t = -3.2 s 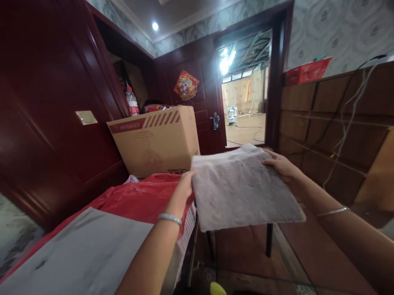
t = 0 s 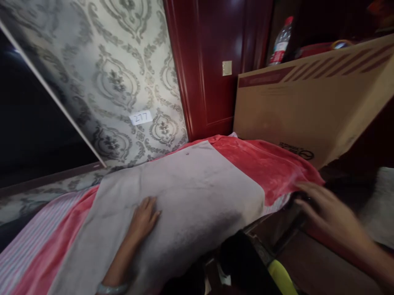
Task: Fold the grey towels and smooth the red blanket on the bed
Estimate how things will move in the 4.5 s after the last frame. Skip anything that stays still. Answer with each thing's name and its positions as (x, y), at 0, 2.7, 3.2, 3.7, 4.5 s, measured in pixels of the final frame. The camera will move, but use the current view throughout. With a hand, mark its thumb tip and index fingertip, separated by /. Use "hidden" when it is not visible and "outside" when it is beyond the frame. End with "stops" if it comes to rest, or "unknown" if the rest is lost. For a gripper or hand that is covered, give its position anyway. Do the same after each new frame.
left hand: (156, 211)/(155, 198) (79, 239)/(79, 250) (103, 191)/(102, 193) (102, 183)/(100, 187) (146, 178)/(146, 173)

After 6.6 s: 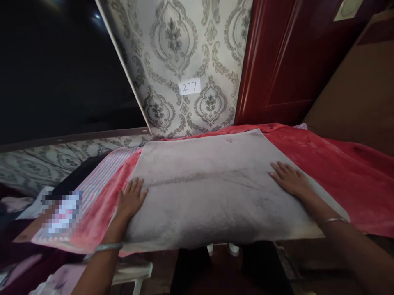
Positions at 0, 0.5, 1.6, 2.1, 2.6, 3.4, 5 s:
grey towel with small red emblem: (209, 179) (209, 179) (218, 182) (217, 183) (213, 181) stops
left hand: (146, 190)/(143, 180) (143, 206)/(140, 195) (111, 238)/(108, 232) (107, 233)/(107, 242) (105, 237)/(107, 243) (102, 240)/(105, 246) (127, 180)/(126, 185)
right hand: (270, 173)/(270, 164) (281, 190)/(278, 179) unknown

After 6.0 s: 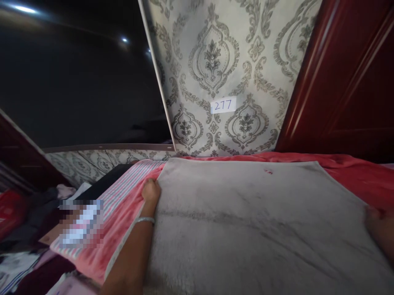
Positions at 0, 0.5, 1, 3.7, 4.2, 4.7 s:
grey towel with small red emblem: (246, 221) (243, 221) (243, 221) (239, 226) (245, 226) (244, 222)
left hand: (157, 181)/(155, 180) (186, 185)/(184, 177) (160, 189)/(154, 185) (139, 212)/(140, 204) (142, 209)/(140, 199) (147, 206)/(146, 194)

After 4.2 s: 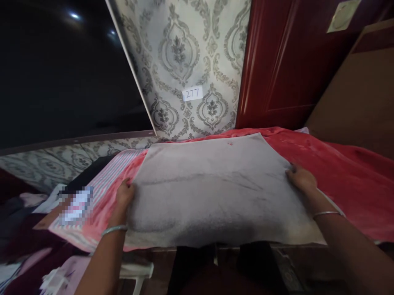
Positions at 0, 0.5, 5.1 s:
grey towel with small red emblem: (211, 179) (211, 177) (217, 184)

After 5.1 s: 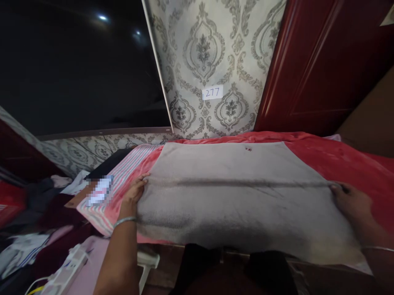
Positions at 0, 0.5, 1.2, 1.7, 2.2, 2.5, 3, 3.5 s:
grey towel with small red emblem: (233, 185) (224, 183) stops

